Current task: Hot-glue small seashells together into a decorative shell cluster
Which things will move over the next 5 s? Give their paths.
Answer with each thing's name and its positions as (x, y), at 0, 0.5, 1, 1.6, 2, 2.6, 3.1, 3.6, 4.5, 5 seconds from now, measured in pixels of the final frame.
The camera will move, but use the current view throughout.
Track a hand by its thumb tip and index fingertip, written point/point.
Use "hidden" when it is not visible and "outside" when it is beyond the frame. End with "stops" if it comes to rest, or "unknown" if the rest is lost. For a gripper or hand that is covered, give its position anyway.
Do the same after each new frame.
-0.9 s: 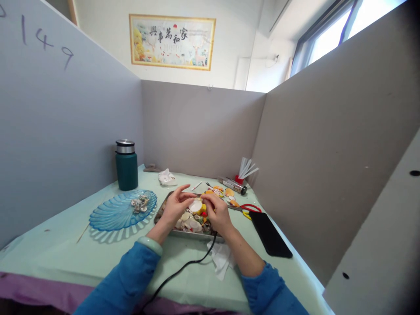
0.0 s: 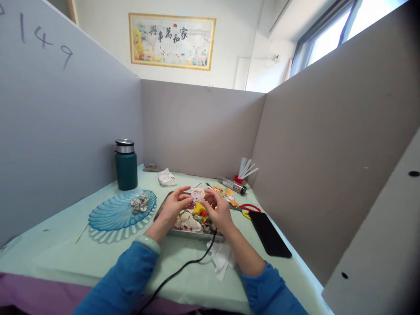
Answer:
white seashell: (198, 195) (198, 199) (197, 204) (197, 207) (196, 206) (196, 207) (194, 208) (198, 204) (198, 205) (188, 197)
left hand: (194, 198)/(191, 188) (195, 196)/(194, 189) (196, 199)/(193, 188) (197, 201)/(195, 189) (195, 199)/(191, 187) (196, 199)/(193, 188) (194, 199)/(192, 188) (178, 189)/(181, 184) (195, 200)/(194, 190) (186, 192)/(182, 186)
right hand: (202, 202)/(203, 193) (206, 199)/(202, 198) (203, 201)/(202, 199) (203, 202)/(200, 200) (202, 203)/(199, 200) (202, 203)/(200, 201) (202, 203)/(200, 207) (206, 200)/(204, 206) (206, 199)/(202, 203) (207, 203)/(209, 204)

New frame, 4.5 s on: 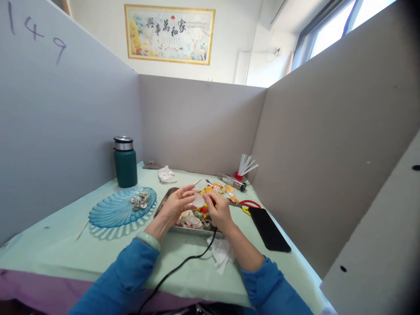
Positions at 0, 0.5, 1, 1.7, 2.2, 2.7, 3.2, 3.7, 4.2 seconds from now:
white seashell: (198, 201) (188, 194) (184, 191) (187, 193) (196, 199) (183, 194) stops
yellow hot glue gun: (204, 207) (201, 202) (214, 180) (217, 185) (213, 186) (204, 193) stops
left hand: (195, 197)/(194, 186) (186, 189)/(182, 183) (183, 188)/(177, 181) (187, 190)/(182, 182) (195, 194)/(189, 182) (183, 188)/(175, 181) stops
right hand: (206, 196)/(202, 200) (207, 199)/(209, 200) (216, 187)/(216, 182) (209, 192)/(207, 188) (204, 194)/(204, 192) (197, 203)/(197, 201) stops

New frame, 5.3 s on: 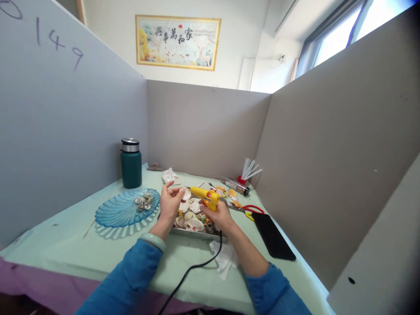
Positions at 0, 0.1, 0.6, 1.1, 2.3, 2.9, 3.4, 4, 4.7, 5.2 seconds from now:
white seashell: (186, 194) (186, 194) (184, 194) (194, 202) (189, 200) (193, 202) (197, 204) (198, 204) (198, 206) (200, 202)
yellow hot glue gun: (207, 197) (207, 197) (211, 200) (203, 205) (208, 206) stops
left hand: (186, 189)/(175, 182) (185, 189)/(174, 182) (183, 189)/(173, 182) (193, 194)/(185, 181) (191, 190)/(184, 184) (196, 193)/(190, 186) (199, 197)/(195, 189) (198, 196)/(194, 186) (179, 188)/(182, 183) (192, 197)/(193, 187)
right hand: (200, 207)/(199, 204) (200, 207)/(199, 204) (209, 205)/(213, 197) (205, 202)/(206, 203) (209, 208)/(214, 206) (200, 205)/(204, 206) (202, 207)/(204, 212) (205, 201)/(206, 208) stops

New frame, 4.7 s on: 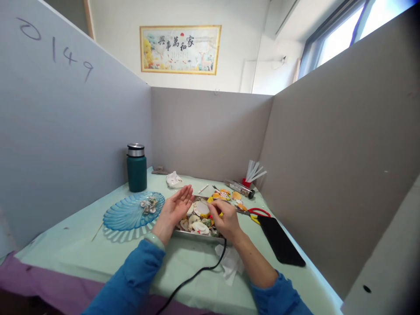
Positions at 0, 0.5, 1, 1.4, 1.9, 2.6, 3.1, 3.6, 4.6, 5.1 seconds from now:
left hand: (183, 192)/(186, 186) (196, 201)/(197, 190) (203, 200)/(203, 193) (202, 199)/(201, 191) (202, 200)/(201, 190) (202, 200)/(198, 189) stops
right hand: (210, 206)/(210, 212) (211, 204)/(210, 210) (210, 205)/(208, 210) (209, 205)/(206, 203) stops

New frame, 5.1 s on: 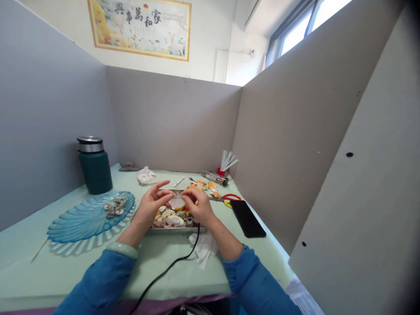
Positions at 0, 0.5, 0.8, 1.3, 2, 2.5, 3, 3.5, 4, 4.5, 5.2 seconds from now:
left hand: (173, 195)/(170, 182) (172, 196)/(170, 183) (172, 196)/(171, 184) (175, 193)/(172, 184) (175, 194)/(171, 183) (162, 185)/(171, 182) (175, 195)/(174, 185) (177, 197)/(172, 182) (176, 198)/(175, 184) (149, 187)/(151, 178) (138, 188)/(141, 178)

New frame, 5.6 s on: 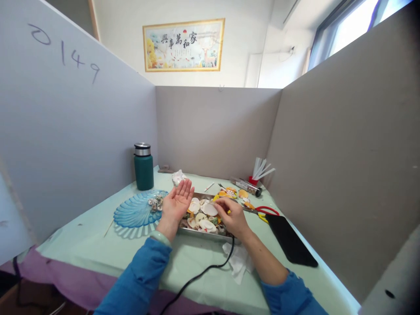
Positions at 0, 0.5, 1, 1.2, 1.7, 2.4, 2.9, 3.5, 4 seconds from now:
left hand: (178, 187)/(184, 180) (213, 202)/(210, 190) (211, 198)/(207, 189) stops

